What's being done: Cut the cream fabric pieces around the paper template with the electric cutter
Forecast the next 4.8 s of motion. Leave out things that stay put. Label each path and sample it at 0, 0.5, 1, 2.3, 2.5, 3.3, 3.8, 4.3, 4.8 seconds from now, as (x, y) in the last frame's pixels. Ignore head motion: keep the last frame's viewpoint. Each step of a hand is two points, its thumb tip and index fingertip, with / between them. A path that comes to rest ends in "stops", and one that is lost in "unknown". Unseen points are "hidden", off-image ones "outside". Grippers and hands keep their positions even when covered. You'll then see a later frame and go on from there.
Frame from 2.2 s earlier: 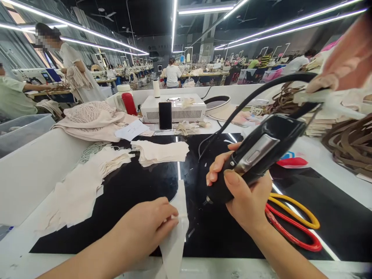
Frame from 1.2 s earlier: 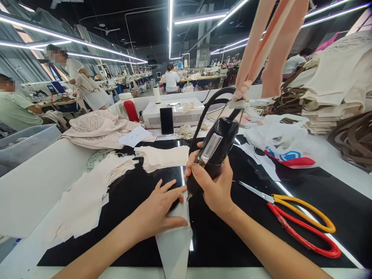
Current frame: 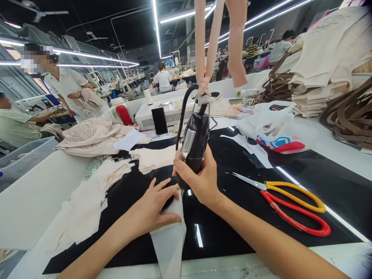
black electric cutter: (194, 147) (198, 150) (201, 152) (201, 158) (202, 161) (210, 159) (227, 170) (230, 183) (191, 142)
cream fabric piece: (170, 236) (171, 236) (171, 238) (172, 237) (172, 235) (177, 217) (176, 225) (173, 227) (173, 230)
left hand: (181, 221)/(177, 205) (181, 222)/(179, 203) (181, 221)/(182, 201) (180, 221)/(181, 201) (180, 219)/(177, 200) (162, 218)/(174, 218) (177, 197)/(183, 199) (176, 202)/(180, 206) (174, 202)/(181, 209)
right hand: (172, 161)/(185, 154) (174, 163)/(186, 159) (174, 168)/(187, 158) (176, 174)/(185, 164) (177, 175)/(186, 164) (187, 173)/(194, 156) (205, 188)/(207, 164) (226, 179)/(219, 163) (173, 153)/(183, 139)

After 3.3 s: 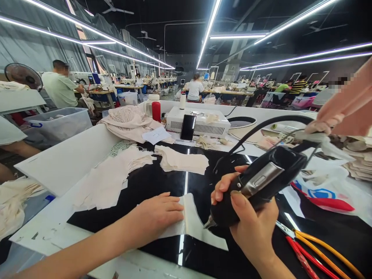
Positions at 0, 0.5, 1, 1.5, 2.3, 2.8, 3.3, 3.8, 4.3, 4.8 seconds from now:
black electric cutter: (262, 181) (292, 204) (285, 219) (257, 160) (250, 161) (257, 167) (273, 172) (263, 170) (250, 174) (256, 180)
cream fabric piece: (186, 222) (181, 230) (180, 230) (180, 233) (179, 235) (181, 236) (179, 234) (183, 234) stops
left hand: (171, 217)/(183, 222) (189, 203)/(193, 208) (189, 208)/(191, 213) (186, 207)/(192, 216) (187, 207)/(190, 214) (186, 211)/(193, 216) (190, 209)/(193, 215) (190, 220)/(193, 222) (182, 219)/(195, 224) (181, 221)/(195, 224)
right hand: (230, 186)/(238, 172) (252, 207)/(253, 185) (271, 207)/(260, 188) (215, 161)/(226, 152) (210, 163)/(221, 153) (215, 169)/(227, 157) (224, 172)/(236, 160) (220, 174)/(230, 161) (214, 176)/(226, 166) (218, 182)/(231, 169)

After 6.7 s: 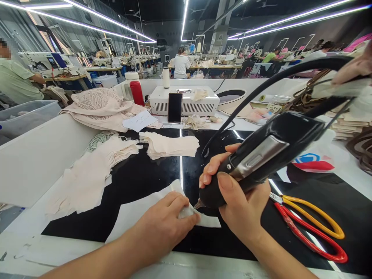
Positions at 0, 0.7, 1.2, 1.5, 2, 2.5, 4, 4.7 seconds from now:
black electric cutter: (262, 157) (294, 148) (286, 153) stops
cream fabric piece: (154, 201) (181, 218) hidden (137, 151) (160, 146) (151, 152) stops
cream fabric piece: hidden hidden hidden hidden hidden (102, 171) (96, 170) (139, 194)
left hand: (187, 218)/(198, 218) (188, 204)/(188, 203) (180, 162)/(182, 162) (164, 126)/(165, 121) (161, 139)/(159, 137) (144, 140)/(143, 140) (111, 137)/(110, 140) (146, 166)/(143, 182)
right hand: (217, 171)/(228, 152) (236, 165)/(249, 153) unknown

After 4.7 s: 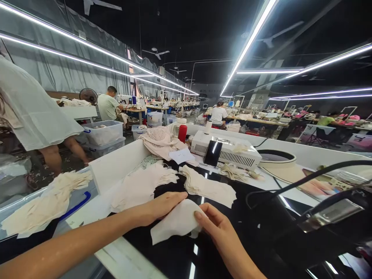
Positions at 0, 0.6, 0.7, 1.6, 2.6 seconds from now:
cream fabric piece: (179, 219) (182, 235) (186, 234) (187, 238) (210, 236)
left hand: (190, 195)/(182, 209) (203, 221)/(194, 224) (202, 219)/(190, 222) (204, 223)/(191, 224) (211, 251)/(208, 237)
right hand: (195, 210)/(197, 221) (200, 221)/(186, 221) (199, 226)/(188, 227) (186, 246)/(190, 258) (228, 227)/(212, 217)

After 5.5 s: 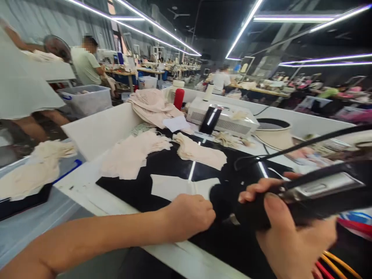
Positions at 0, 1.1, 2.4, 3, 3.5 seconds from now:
black electric cutter: hidden (331, 204) (316, 199) (316, 201) (315, 202)
left hand: (204, 216)/(203, 221) (203, 216)/(199, 222) (204, 204)/(203, 205) (199, 208)/(206, 214) (205, 223)/(208, 214)

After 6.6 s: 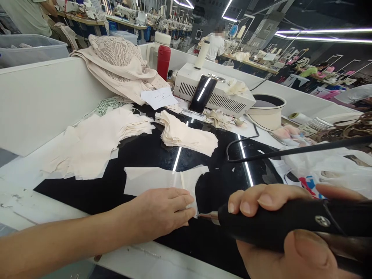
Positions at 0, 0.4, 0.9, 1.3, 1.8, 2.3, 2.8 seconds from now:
black electric cutter: (308, 229) (309, 227) (311, 227) (310, 227) (337, 249) outside outside
cream fabric piece: (167, 181) (167, 181) (167, 181) (167, 181) (172, 180) (179, 202) (166, 204)
left hand: (191, 217)/(194, 213) (191, 216)/(195, 213) (190, 217)/(195, 213) (189, 218)/(193, 213) (189, 216)/(195, 202) (187, 234)/(191, 235) (210, 220)/(206, 205)
right hand: (299, 224)/(312, 187) (300, 231)/(325, 189) (285, 224)/(323, 190) (295, 222)/(331, 196) (298, 238)/(330, 202) (354, 209)/outside (324, 204)/(354, 180)

